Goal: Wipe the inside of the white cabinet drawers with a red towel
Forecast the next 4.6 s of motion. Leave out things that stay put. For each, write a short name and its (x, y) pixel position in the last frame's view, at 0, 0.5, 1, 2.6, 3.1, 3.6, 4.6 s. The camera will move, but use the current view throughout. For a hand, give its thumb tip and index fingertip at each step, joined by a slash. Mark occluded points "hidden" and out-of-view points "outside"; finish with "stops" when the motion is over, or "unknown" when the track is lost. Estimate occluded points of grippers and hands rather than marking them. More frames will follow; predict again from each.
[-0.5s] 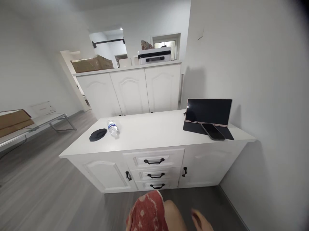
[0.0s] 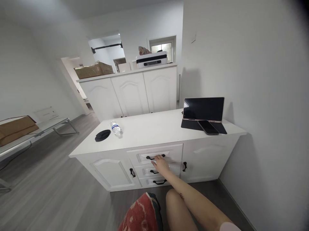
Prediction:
red towel: hidden (123, 209) (130, 163) hidden (166, 153) (171, 160) (151, 177)
white drawer with black handle: (155, 155) (159, 176) (162, 194) hidden hidden (160, 193) (161, 194)
right hand: (153, 162)/(153, 159) (156, 183)/(155, 183) (158, 205)/(157, 205) unknown

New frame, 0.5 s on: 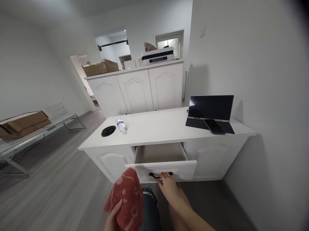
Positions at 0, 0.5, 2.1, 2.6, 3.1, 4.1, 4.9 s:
red towel: (127, 200) (134, 158) hidden (169, 150) (174, 158) (154, 173) (144, 169)
white drawer with black handle: (161, 172) (164, 190) hidden hidden (162, 188) stops
left hand: (125, 199)/(126, 191) (135, 149)/(133, 148) unknown
right hand: (159, 178)/(158, 178) (160, 199)/(159, 199) unknown

